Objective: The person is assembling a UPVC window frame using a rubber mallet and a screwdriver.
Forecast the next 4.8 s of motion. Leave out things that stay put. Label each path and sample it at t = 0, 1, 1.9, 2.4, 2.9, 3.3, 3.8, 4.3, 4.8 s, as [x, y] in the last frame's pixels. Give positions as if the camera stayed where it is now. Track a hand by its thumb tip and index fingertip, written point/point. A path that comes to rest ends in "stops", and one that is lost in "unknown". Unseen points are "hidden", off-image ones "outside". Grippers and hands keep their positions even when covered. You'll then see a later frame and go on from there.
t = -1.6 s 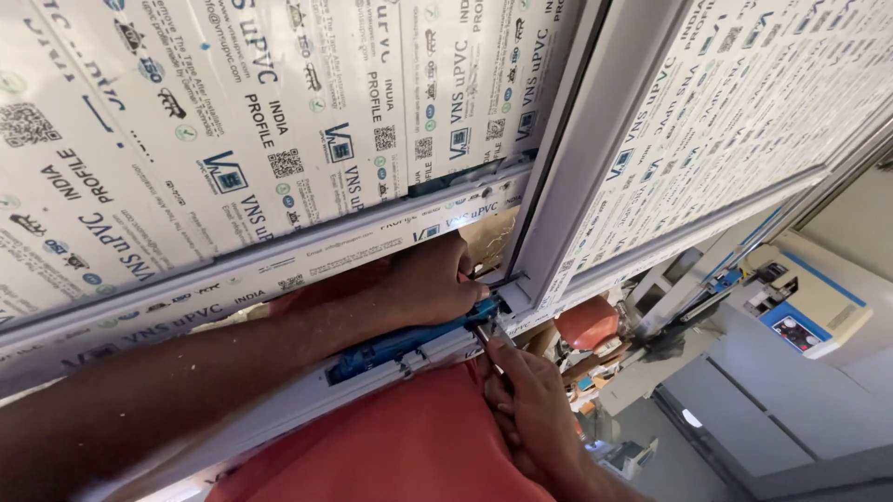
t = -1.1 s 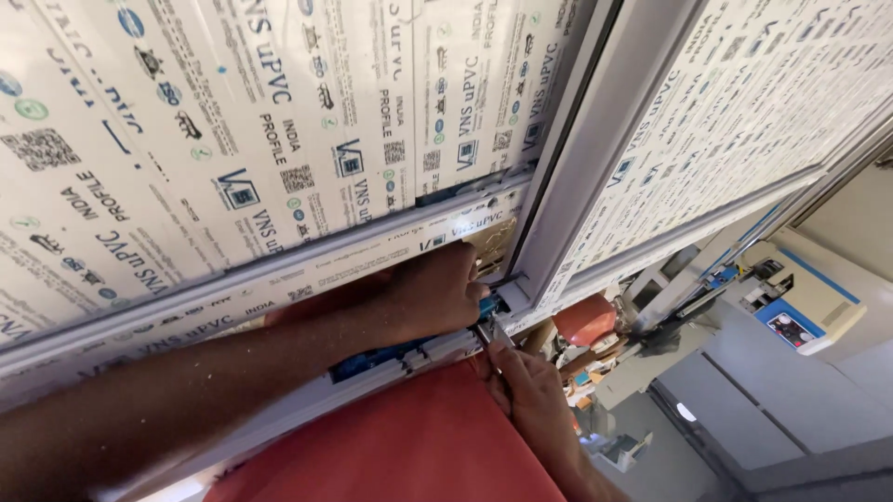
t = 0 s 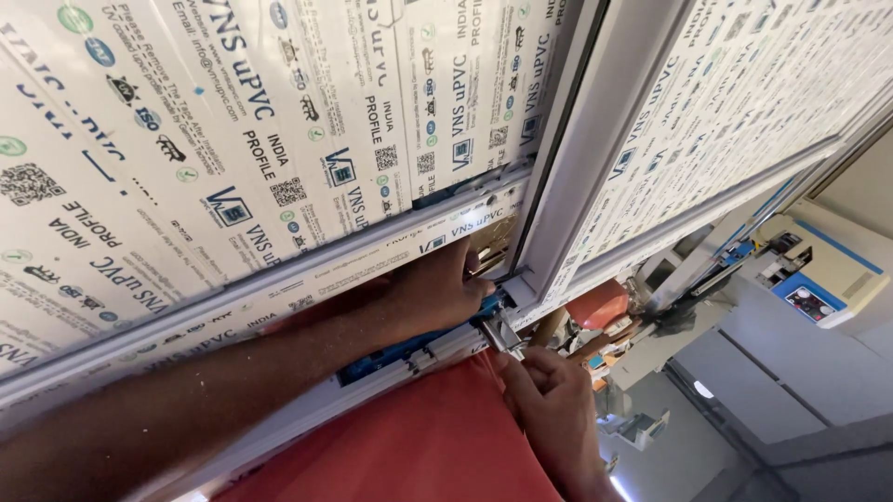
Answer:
left hand: [492, 284]/[471, 261] [487, 284]/[470, 273] [483, 286]/[457, 273] [487, 286]/[458, 268] [485, 286]/[468, 267] [483, 285]/[459, 276] [479, 289]/[454, 276] [483, 285]/[465, 269] [480, 286]/[456, 286]
right hand: [505, 356]/[507, 386] [506, 332]/[490, 373] [495, 362]/[511, 350] [495, 335]/[495, 382] [505, 339]/[506, 387] [506, 341]/[506, 385] [501, 339]/[503, 379] [500, 317]/[485, 358] [504, 327]/[484, 362]

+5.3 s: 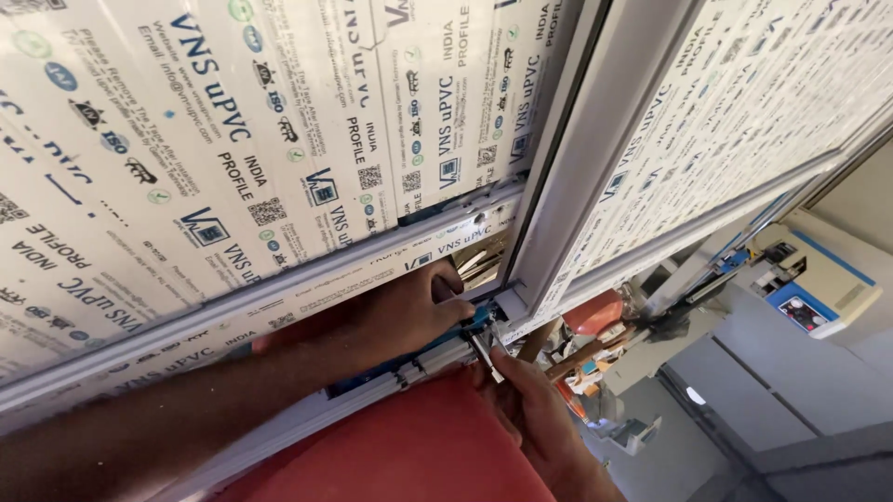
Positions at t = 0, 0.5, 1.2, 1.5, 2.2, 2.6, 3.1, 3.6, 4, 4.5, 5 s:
left hand: [473, 302]/[458, 288] [452, 323]/[460, 290] [470, 326]/[459, 311] [469, 319]/[454, 299] [469, 306]/[454, 298] [469, 313]/[431, 321] [470, 312]/[421, 313] [470, 318]/[447, 307] [470, 303]/[466, 275] [466, 309]/[463, 274] [470, 310]/[472, 283]
right hand: [499, 351]/[473, 377] [491, 332]/[470, 380] [484, 399]/[507, 373] [482, 385]/[497, 373] [495, 361]/[492, 343] [492, 358]/[483, 342] [508, 381]/[514, 370] [481, 355]/[481, 380] [481, 342]/[460, 375] [492, 349]/[469, 390] [514, 376]/[504, 385]

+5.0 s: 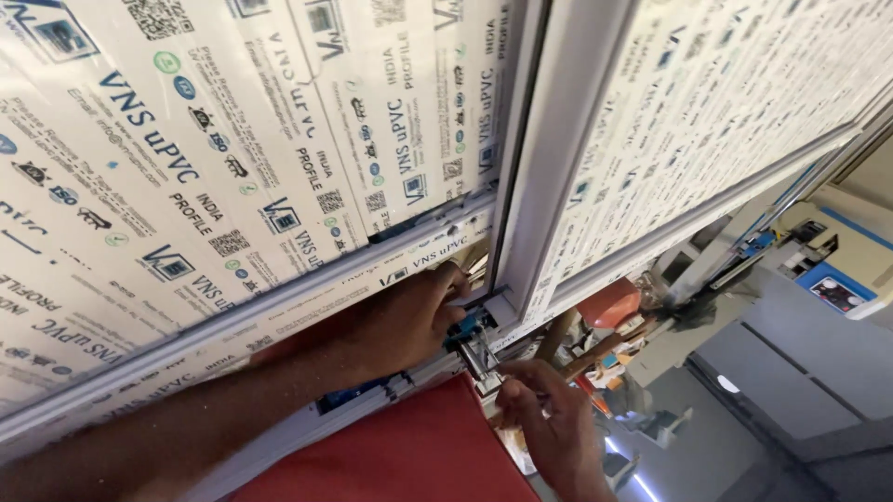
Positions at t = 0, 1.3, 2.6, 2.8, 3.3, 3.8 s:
silver metal lock cylinder: [480, 358] [478, 368] [477, 363] [476, 362] [467, 327] [489, 354]
left hand: [465, 312]/[466, 286] [463, 365]/[453, 322] [465, 393]/[424, 347] [466, 396]/[419, 350] [470, 395]/[422, 352] [457, 364]/[416, 326]
right hand: [511, 373]/[504, 381] [495, 418]/[480, 420] [522, 396]/[505, 400] [520, 394]/[502, 396] [487, 368]/[480, 362] [516, 388]/[503, 394]

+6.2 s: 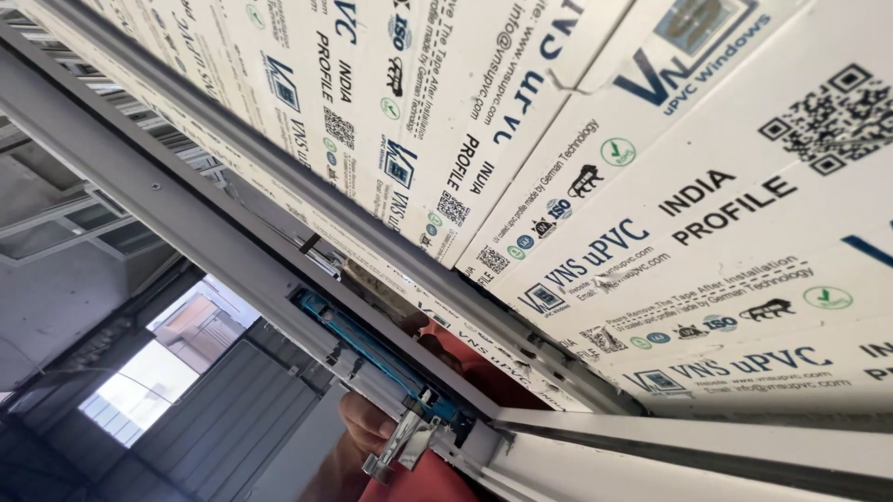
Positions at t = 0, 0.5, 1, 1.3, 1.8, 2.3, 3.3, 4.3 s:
silver metal lock cylinder: [402, 442] [402, 442] [402, 442] [402, 442] [395, 433] [427, 408] [437, 436] [419, 425]

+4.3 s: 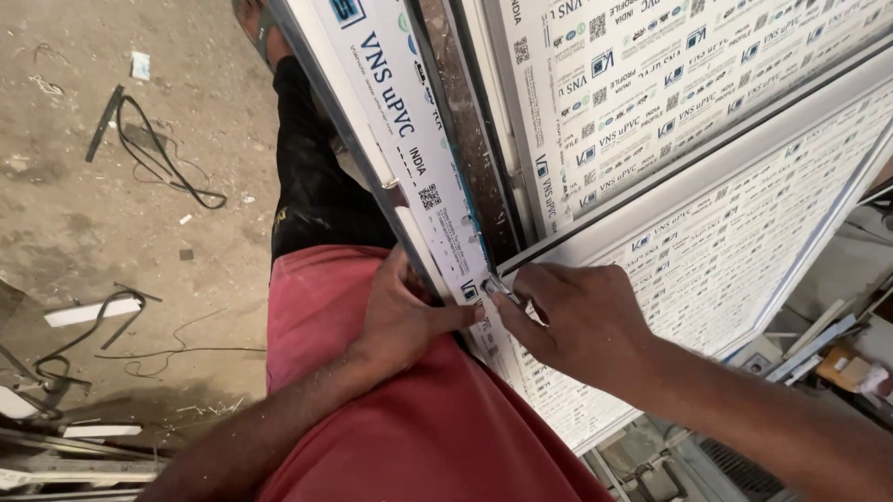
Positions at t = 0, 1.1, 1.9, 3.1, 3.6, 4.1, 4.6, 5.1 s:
left hand: [482, 314]/[453, 254] [486, 317]/[456, 249] [482, 312]/[449, 234] [456, 251]/[421, 167] [469, 333]/[443, 254] [464, 332]/[436, 256] [467, 334]/[443, 263] [462, 333]/[437, 259]
right hand: [495, 309]/[526, 304] [495, 315]/[522, 311] [502, 313]/[541, 323] unknown

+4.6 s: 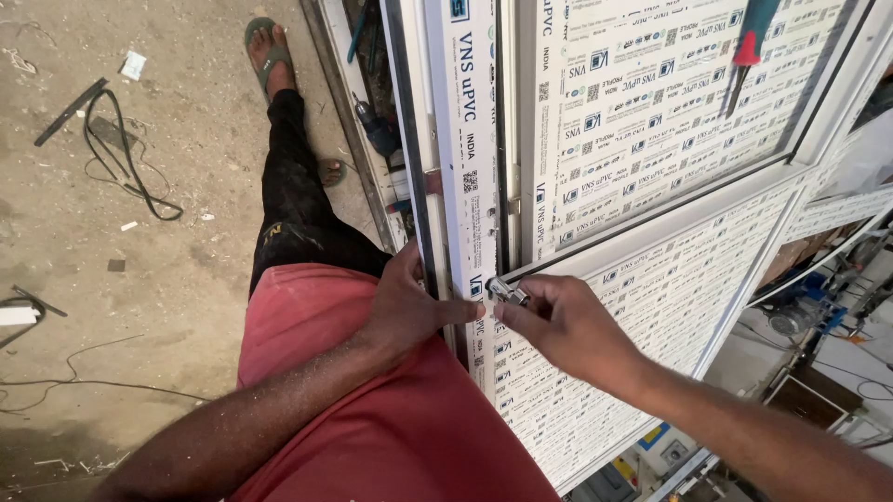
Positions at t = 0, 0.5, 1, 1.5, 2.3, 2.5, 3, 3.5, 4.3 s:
silver metal lock cylinder: [508, 293] [496, 293] [502, 294] [501, 292] [504, 293] [504, 291] [509, 291] [521, 290] [527, 285]
left hand: [480, 310]/[460, 252] [476, 310]/[454, 248] [474, 308]/[452, 250] [477, 299]/[451, 244] [483, 305]/[456, 242] [482, 304]/[455, 237] [484, 284]/[455, 220] [483, 281]/[456, 245] [470, 298]/[443, 284]
right hand: [503, 313]/[525, 332] [528, 312]/[527, 297] [498, 308]/[524, 318] [490, 295]/[508, 302] [494, 305]/[518, 304] [495, 303]/[519, 304] [503, 306]/[528, 314] [511, 283]/[535, 299] [535, 308]/[554, 297]

